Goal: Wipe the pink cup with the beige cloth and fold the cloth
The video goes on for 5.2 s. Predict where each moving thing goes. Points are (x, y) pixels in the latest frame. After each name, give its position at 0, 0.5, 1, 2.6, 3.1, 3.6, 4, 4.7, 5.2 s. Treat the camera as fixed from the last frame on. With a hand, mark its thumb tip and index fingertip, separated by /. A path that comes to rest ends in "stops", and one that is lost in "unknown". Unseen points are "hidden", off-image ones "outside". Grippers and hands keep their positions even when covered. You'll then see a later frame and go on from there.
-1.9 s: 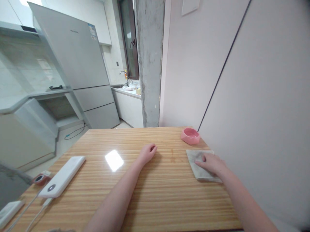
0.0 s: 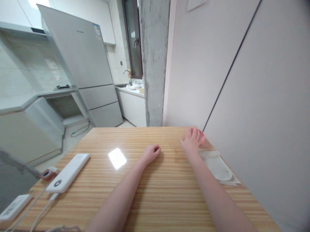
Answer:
pink cup: (196, 136) (174, 135) (144, 135) (106, 142) stops
beige cloth: (215, 168) (215, 168) (215, 168) (139, 161) (95, 169) stops
left hand: (160, 149)/(160, 153) (159, 148)/(160, 139) (146, 142)/(143, 140) (132, 155)/(133, 141) (121, 145)/(120, 138) (161, 147)/(165, 146) (161, 149)/(165, 146) (161, 149)/(165, 146) (133, 133)/(131, 129)
right hand: (182, 137)/(187, 129) (172, 141)/(172, 139) (162, 145)/(162, 136) (166, 141)/(165, 141) (165, 145)/(162, 144) (161, 145)/(159, 140) (161, 147)/(158, 142) (160, 147)/(158, 142) (163, 143)/(162, 141)

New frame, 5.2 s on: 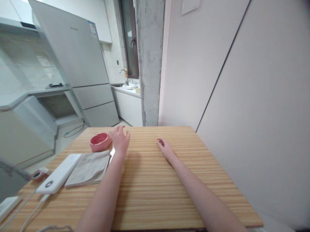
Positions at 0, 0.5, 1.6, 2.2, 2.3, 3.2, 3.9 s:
pink cup: (100, 142) hidden (152, 142) (151, 143) (152, 142) (152, 142) (151, 139)
beige cloth: (90, 168) (90, 168) (90, 168) (121, 168) (131, 168) (177, 128) (157, 142)
right hand: (158, 143)/(157, 140) (160, 140)/(158, 139) (158, 141)/(158, 138) (158, 141)/(158, 138) (158, 141)/(159, 137) (172, 137)/(170, 131) (153, 150)/(151, 149)

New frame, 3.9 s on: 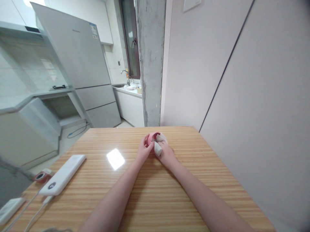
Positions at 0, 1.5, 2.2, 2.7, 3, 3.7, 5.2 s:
beige cloth: (160, 143) (160, 144) (157, 145) stops
left hand: (154, 142)/(150, 135) (157, 144)/(148, 134) (152, 141)/(145, 132) (152, 141)/(144, 133) (150, 140)/(143, 133) (153, 142)/(145, 134) (152, 141)/(141, 130)
right hand: (156, 151)/(154, 149) (154, 149)/(151, 143) (153, 150)/(149, 146) (153, 151)/(148, 147) (152, 151)/(149, 150) (154, 150)/(149, 147) (155, 150)/(150, 146)

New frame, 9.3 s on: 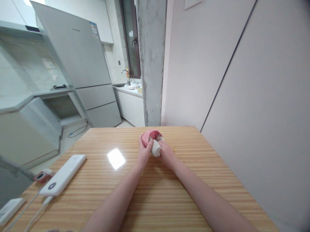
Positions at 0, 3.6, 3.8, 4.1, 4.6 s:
pink cup: (150, 138) (156, 139) (156, 144) (154, 139) (153, 138)
left hand: (153, 139)/(146, 133) (153, 138)/(156, 135) (155, 140)/(160, 135) (151, 136)/(159, 135) (147, 136)/(155, 134)
right hand: (155, 151)/(151, 148) (160, 151)/(157, 145) (162, 150)/(161, 147) (158, 152)/(155, 147) (158, 153)/(153, 145)

